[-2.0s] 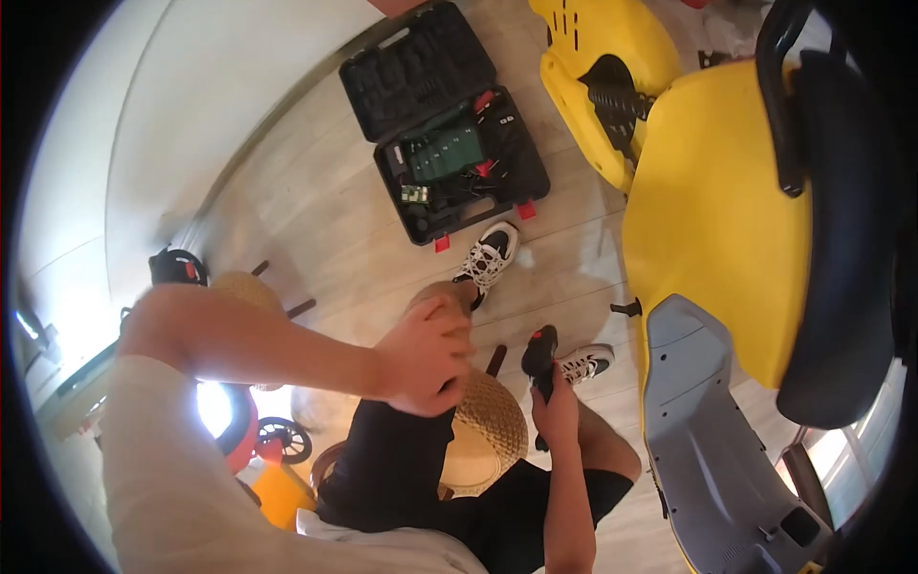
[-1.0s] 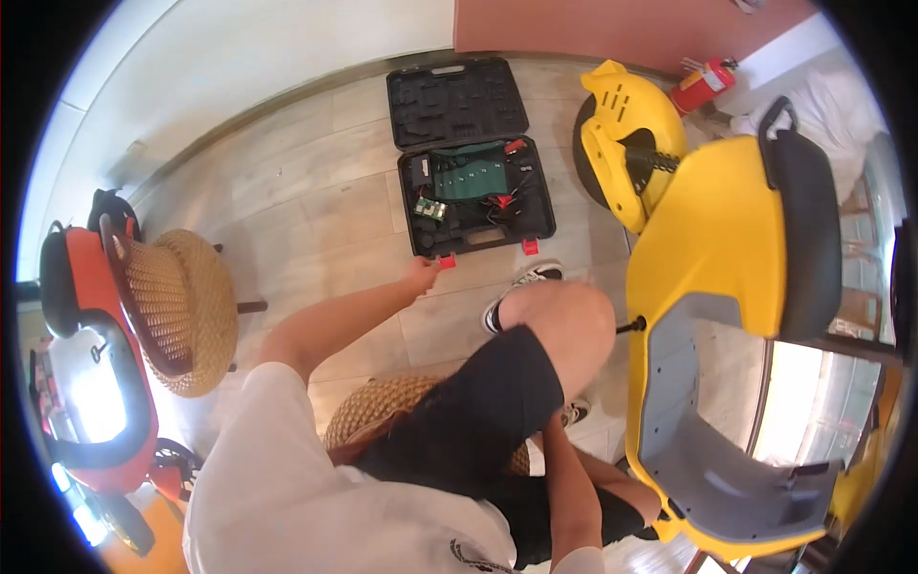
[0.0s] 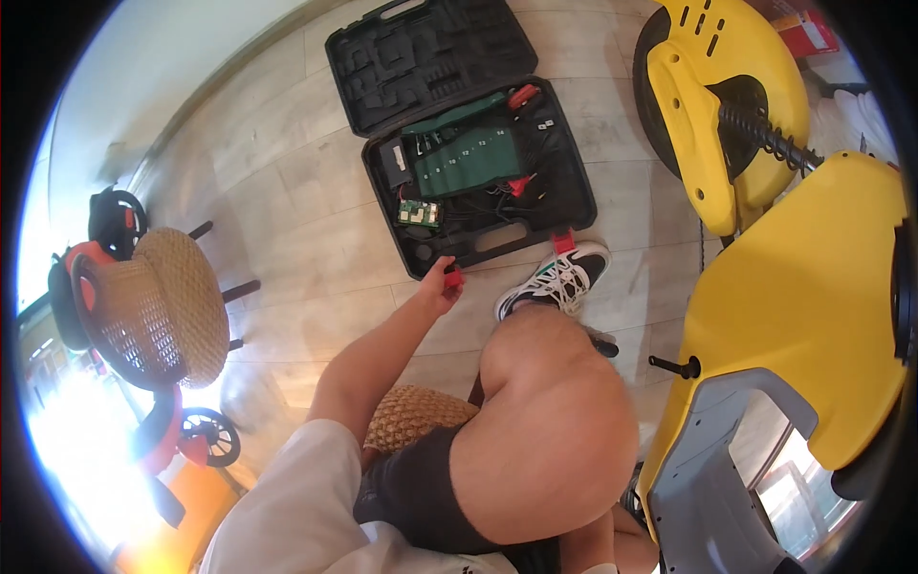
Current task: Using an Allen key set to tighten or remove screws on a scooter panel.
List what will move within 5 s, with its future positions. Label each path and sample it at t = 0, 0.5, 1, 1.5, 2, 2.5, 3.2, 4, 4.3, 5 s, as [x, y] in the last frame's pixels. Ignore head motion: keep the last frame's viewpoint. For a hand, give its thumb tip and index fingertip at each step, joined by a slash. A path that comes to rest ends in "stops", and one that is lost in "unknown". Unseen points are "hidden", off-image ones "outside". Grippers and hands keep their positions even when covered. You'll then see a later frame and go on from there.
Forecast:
black plastic tool case: [456, 121] [434, 156] stops
green wrench pouch: [460, 148] [460, 148] [431, 194] [412, 103] stops
Allen key set in red holder: [519, 185] [519, 185] [519, 185] [519, 185] [519, 185] [519, 185] [519, 185] [470, 228] [466, 227] [377, 211]
left hand: [451, 256]/[452, 267] [398, 290]/[390, 291] [421, 155]/[421, 145] [379, 46]/[373, 36] [450, 235]/[442, 206] [439, 247]/[438, 237] [451, 191]/[443, 184] [485, 236]/[466, 213] [477, 239]/[458, 210] [393, 214]/[373, 187]
right hand: [545, 426]/[552, 419] [633, 459]/[638, 443] [609, 499]/[621, 477] [621, 507]/[627, 485] [628, 511]/[629, 494] [639, 515]/[648, 489] [642, 520]/[647, 494] [640, 527]/[650, 498] stops

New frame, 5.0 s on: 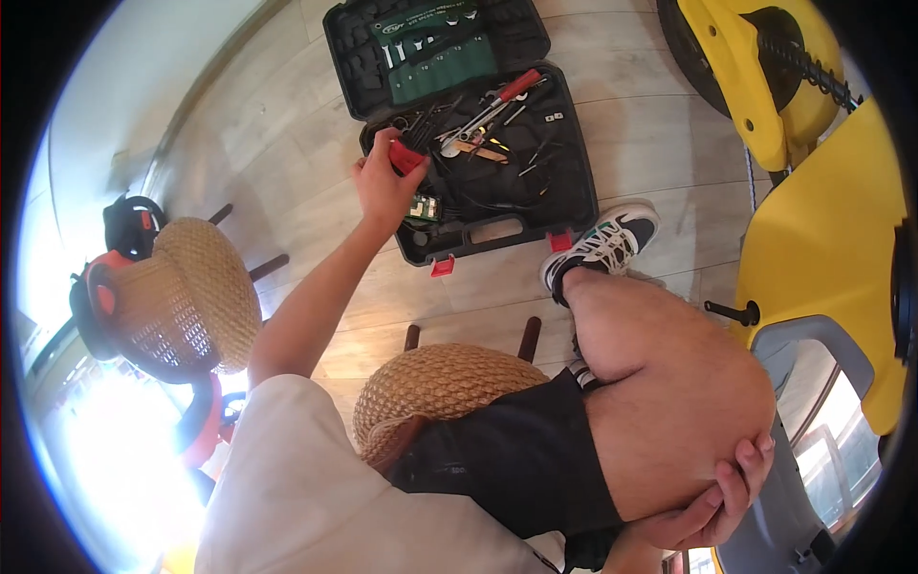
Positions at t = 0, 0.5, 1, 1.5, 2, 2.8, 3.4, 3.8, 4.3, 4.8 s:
Allen key set in red holder: [406, 156] [424, 164] [416, 185] outside [456, 235] [584, 472] [777, 466] outside hidden outside
large black Allen key: hidden hidden hidden [701, 296] [519, 332] [519, 332] [508, 268] [554, 221] hidden hidden
left hand: [424, 163]/[399, 138] [455, 167]/[421, 143] [462, 175]/[420, 144] [630, 380]/[655, 359] [464, 191]/[463, 135] [559, 267]/[557, 254] [514, 264]/[495, 256] [539, 223]/[533, 209] unknown
right hand: [719, 496]/[724, 458] [718, 495]/[724, 455] [721, 478]/[723, 449] [697, 505]/[741, 488] [683, 502]/[702, 492] [564, 399]/[598, 368] [681, 402]/[726, 382] [704, 446]/[737, 440] outside outside

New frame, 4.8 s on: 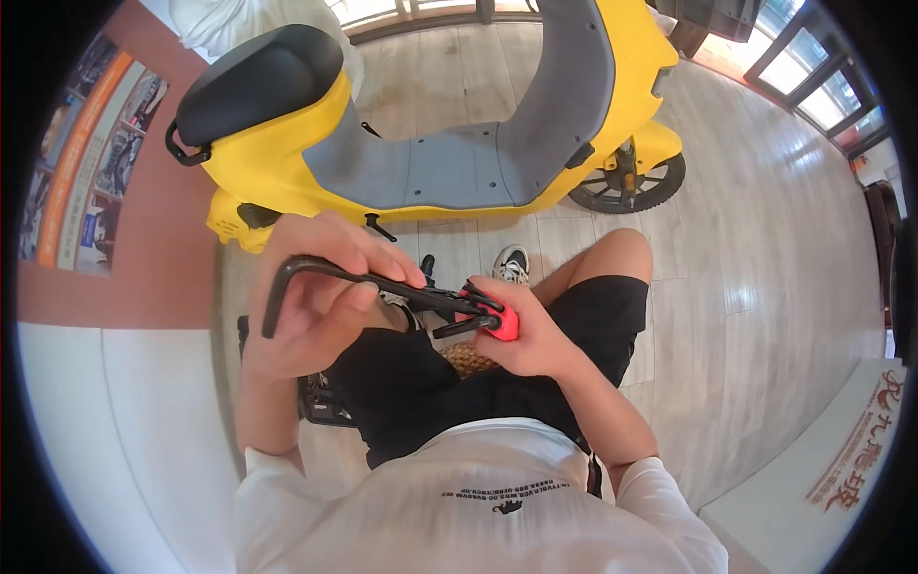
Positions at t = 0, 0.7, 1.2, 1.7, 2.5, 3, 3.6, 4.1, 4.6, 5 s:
black cordless drill: [426, 276] [426, 276] [426, 276] [435, 303] [446, 270] [517, 237] [789, 372] [763, 476] [601, 493] [550, 491]
Allen key set in red holder: [496, 319] [507, 328] [507, 296] [481, 271] [496, 272] [550, 269] [748, 359] [752, 409] [687, 351] [661, 348]
large black Allen key: [366, 278] [485, 295] hidden hidden hidden hidden hidden hidden hidden hidden
left hand: [367, 290]/[344, 255] [467, 294]/[509, 223] [430, 279]/[438, 239] [441, 324]/[454, 300] [475, 289]/[480, 260] [471, 286]/[486, 244] [681, 402]/[726, 346] [715, 424]/[737, 410] [651, 384]/[672, 360] [617, 390]/[646, 362]
right hand: [478, 338]/[465, 318] [491, 369]/[476, 348] [480, 312]/[484, 295] [470, 286]/[488, 268] [478, 281]/[482, 273] [535, 272]/[515, 268] [736, 366]/[749, 338] [752, 419]/[748, 408] [593, 463]/[596, 467] [551, 472]/[546, 477]

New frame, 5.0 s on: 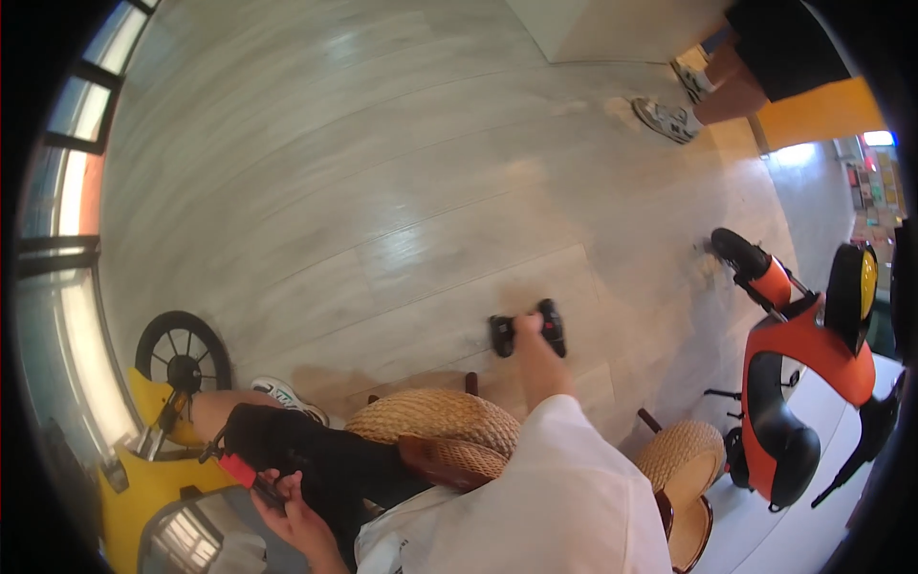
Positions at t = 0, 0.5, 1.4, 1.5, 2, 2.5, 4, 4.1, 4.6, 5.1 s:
black cordless drill: [532, 330] [581, 323] hidden hidden hidden hidden hidden hidden hidden hidden
Allen key set in red holder: [238, 469] [241, 509] outside outside outside [286, 560] [275, 558] [275, 556] [268, 548] [269, 549]
left hand: [294, 495]/[259, 470] [290, 528]/[253, 521] outside outside outside [292, 558]/[299, 556] [271, 552]/[276, 554] [271, 549]/[276, 551] [264, 544]/[270, 546] [263, 549]/[265, 551]
right hand: [515, 316]/[525, 313] [431, 277]/[428, 272] outside outside outside [273, 564]/[272, 556] [265, 557]/[262, 556] [264, 554]/[261, 554] [254, 547]/[251, 543] [248, 542]/[248, 534]

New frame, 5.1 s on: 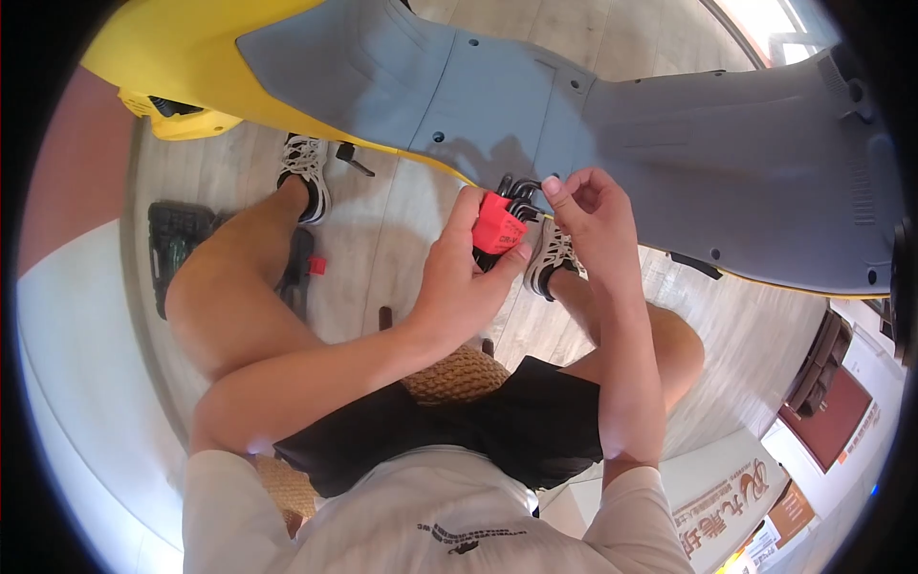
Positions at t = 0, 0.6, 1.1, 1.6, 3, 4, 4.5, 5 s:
Allen key set in red holder: [498, 225] [488, 216] [507, 218] [513, 226] [506, 220] [505, 200] stops
small black Allen key: hidden hidden hidden hidden hidden hidden [525, 200] [575, 202]
left hand: [524, 248]/[506, 217] [503, 237]/[486, 200] [519, 241]/[504, 202] [517, 172]/[539, 221] [506, 160]/[525, 210] [509, 149]/[512, 192] [506, 145]/[524, 196] [522, 184]/[509, 201]
right hand: [544, 177]/[554, 199] [519, 206]/[530, 199] [542, 207]/[548, 211] [539, 198]/[540, 217] [543, 195]/[544, 187] [530, 222]/[539, 201] [534, 203]/[550, 184] [625, 199]/[633, 203]

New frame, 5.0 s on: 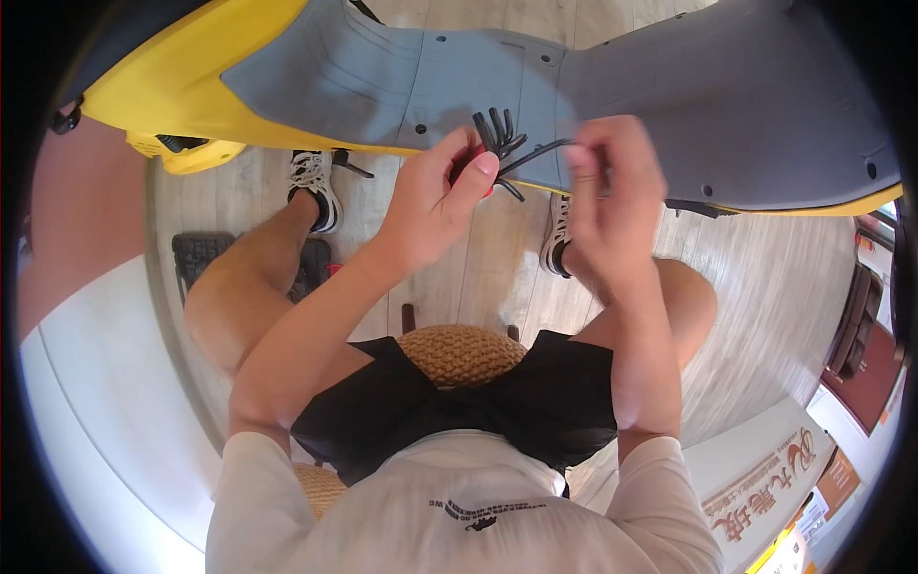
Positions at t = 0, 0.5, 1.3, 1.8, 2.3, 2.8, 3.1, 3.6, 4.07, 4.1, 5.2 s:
Allen key set in red holder: [473, 168] [280, 161] [253, 155] [251, 159] [250, 162] [257, 162] [244, 165] [237, 164] [246, 152] [246, 152] [315, 127]
small black Allen key: [532, 155] [528, 145] [429, 117] [428, 120] [424, 121] [422, 120] [427, 124] [428, 124] [434, 122] [434, 122] [561, 140]
left hand: [480, 149]/[479, 170] [234, 125]/[308, 124] [226, 136]/[273, 124] [223, 140]/[269, 126] [223, 146]/[268, 129] [224, 146]/[271, 130] [216, 149]/[260, 131] [208, 151]/[246, 131] [211, 143]/[251, 126] [212, 143]/[252, 126] [290, 100]/[343, 100]
right hand: [582, 142]/[590, 145] [556, 118]/[553, 125] [446, 113]/[444, 107] [460, 124]/[446, 109] [448, 122]/[436, 115] [443, 118]/[430, 108] [442, 125]/[437, 117] [445, 124]/[443, 123] [444, 129]/[446, 126] [445, 128]/[447, 124] [591, 149]/[580, 145]

